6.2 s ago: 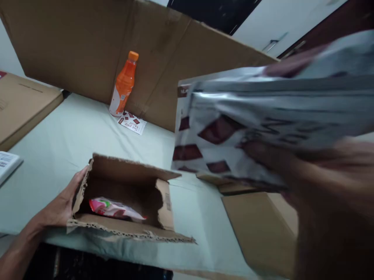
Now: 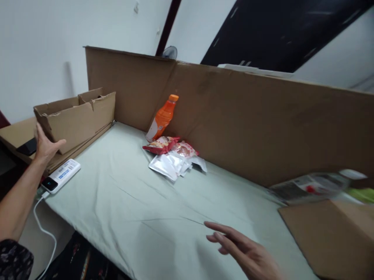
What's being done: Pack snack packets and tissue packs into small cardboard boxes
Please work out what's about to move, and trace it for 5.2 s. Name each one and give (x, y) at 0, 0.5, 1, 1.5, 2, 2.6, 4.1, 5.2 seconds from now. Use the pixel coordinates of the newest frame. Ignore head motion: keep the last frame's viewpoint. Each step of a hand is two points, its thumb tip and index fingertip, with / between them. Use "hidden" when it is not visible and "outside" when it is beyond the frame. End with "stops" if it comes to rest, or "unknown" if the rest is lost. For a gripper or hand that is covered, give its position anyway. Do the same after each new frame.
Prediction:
small cardboard box: (69, 124) hidden hidden hidden (105, 128) stops
small cardboard box with torn flaps: (330, 237) (330, 237) (350, 230) (202, 248) (197, 255) (194, 251) (151, 203) (161, 204)
white pouch with brown squares: hidden hidden hidden (213, 245) (179, 236) (176, 235) (186, 165) (186, 165)
red and cream snack bag: hidden hidden hidden (175, 251) (175, 251) (175, 251) (175, 251) (190, 163)
left hand: (66, 136)/(43, 121) (156, 241)/(163, 218) (155, 277)/(166, 251) (163, 250)/(151, 181) (147, 255)/(144, 192) (148, 259)/(146, 195) (123, 216)/(116, 173) (121, 217)/(118, 178)
right hand: (212, 228)/(204, 223) (330, 255)/(322, 246) (368, 209)/(372, 211) outside (200, 262)/(180, 229) (184, 251)/(174, 225) (170, 215)/(159, 204) (203, 170)/(197, 171)

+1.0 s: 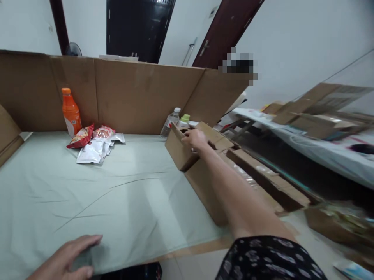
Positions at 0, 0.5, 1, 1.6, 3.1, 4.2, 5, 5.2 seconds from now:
small cardboard box with torn flaps: (181, 148) (100, 218) (108, 223) (107, 222) (60, 210) (81, 202) (18, 156) (25, 141)
white pouch with brown squares: hidden (93, 213) (96, 218) (97, 219) (102, 154) stops
red and cream snack bag: hidden (94, 235) (94, 235) (94, 235) (94, 235) (72, 157) (84, 144) (84, 144)
left hand: (86, 272)/(98, 239) (73, 245)/(62, 188) (68, 262)/(62, 201) (69, 264)/(66, 202) (50, 239)/(30, 201) (50, 242)/(33, 205) (4, 185)/outside (19, 154)/outside
right hand: (177, 135)/(179, 134) (121, 244)/(116, 244) (106, 229)/(95, 213) (94, 230)/(91, 213) (57, 214)/(52, 210) (76, 159)/(79, 161) (111, 179)/(112, 178) (114, 181)/(113, 179)

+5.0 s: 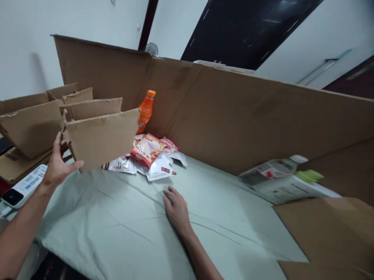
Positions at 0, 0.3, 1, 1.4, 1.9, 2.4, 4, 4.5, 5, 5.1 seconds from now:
small cardboard box with torn flaps: (100, 136) (100, 121) (102, 117) stops
small taped cardboard box: outside outside outside outside outside outside outside outside outside (77, 252)
white pouch with brown lettering: (120, 165) (120, 165) (135, 157) (125, 160) stops
orange and white snack packet: hidden hidden hidden hidden hidden hidden (311, 161) (192, 173) stops
red snack packet: hidden hidden hidden hidden hidden hidden outside (163, 248) (235, 144) (190, 161)
left hand: (84, 157)/(60, 133) (92, 131)/(75, 122) (132, 166)/(127, 161) outside outside unknown
right hand: (164, 196)/(162, 192) (165, 198)/(161, 193) (204, 211)/(199, 202) outside (255, 211)/(252, 209) (252, 215)/(249, 209) (361, 223)/(334, 226) (196, 277)/(189, 278) (270, 161)/(259, 167) (238, 168)/(233, 171)

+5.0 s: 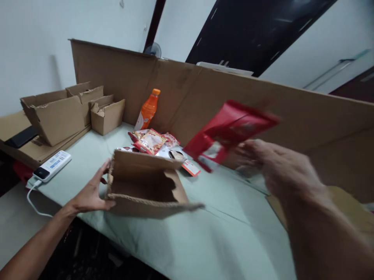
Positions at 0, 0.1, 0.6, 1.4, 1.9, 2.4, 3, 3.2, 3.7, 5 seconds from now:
small taped cardboard box: (149, 185) (122, 163) (88, 127) (135, 136) stops
small cardboard box: outside outside outside outside outside (354, 279) (235, 244) (226, 242) (208, 224) (198, 225)
red snack packet: (228, 134) (190, 150) stops
purple tissue pack: hidden hidden hidden hidden hidden hidden (237, 263) (213, 251) hidden (218, 194)
purple tissue pack: hidden hidden hidden hidden hidden hidden (191, 228) (191, 228) (191, 228) (185, 173)
left hand: (115, 203)/(109, 159) (102, 182)/(88, 146) (85, 145)/(58, 129) (134, 118)/(132, 115) unknown
right hand: (248, 141)/(243, 148) (225, 149)/(223, 154) (200, 204)/(193, 203) (203, 222)/(195, 219) outside (338, 278)/(332, 279) (242, 278)/(215, 229) (221, 269)/(196, 227) unknown

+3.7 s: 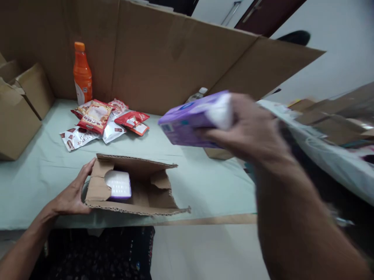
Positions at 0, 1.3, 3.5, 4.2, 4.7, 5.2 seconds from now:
small cardboard box: (134, 187) (138, 189) hidden (5, 127) stops
small cardboard box with clear tape: (219, 151) (219, 151) (223, 189) (139, 218) (141, 209) (110, 186)
purple tissue pack: (118, 185) (129, 142) (133, 140) stops
clear snack bag with red ends: hidden hidden hidden (128, 211) (273, 138) hidden

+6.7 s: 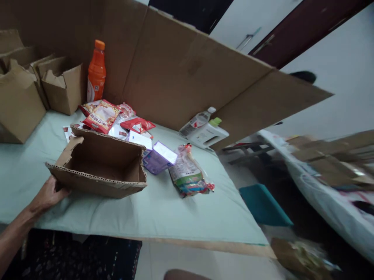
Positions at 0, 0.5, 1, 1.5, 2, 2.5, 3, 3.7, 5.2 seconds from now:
small cardboard box with clear tape: (99, 165) (103, 165) (104, 169) (113, 179) (114, 175) (118, 172) (118, 169) (115, 177) (162, 211)
clear snack bag with red ends: (189, 173) (189, 172) (153, 170) (102, 168) (117, 172) (117, 172) (117, 172) (117, 172) hidden
left hand: (73, 186)/(73, 171) (66, 183)/(59, 154) (80, 185)/(88, 174) (67, 178)/(70, 177) (70, 176)/(66, 147) (76, 172)/(80, 157) (83, 167)/(87, 151) (76, 187)/(82, 192) (130, 197)/(147, 192)

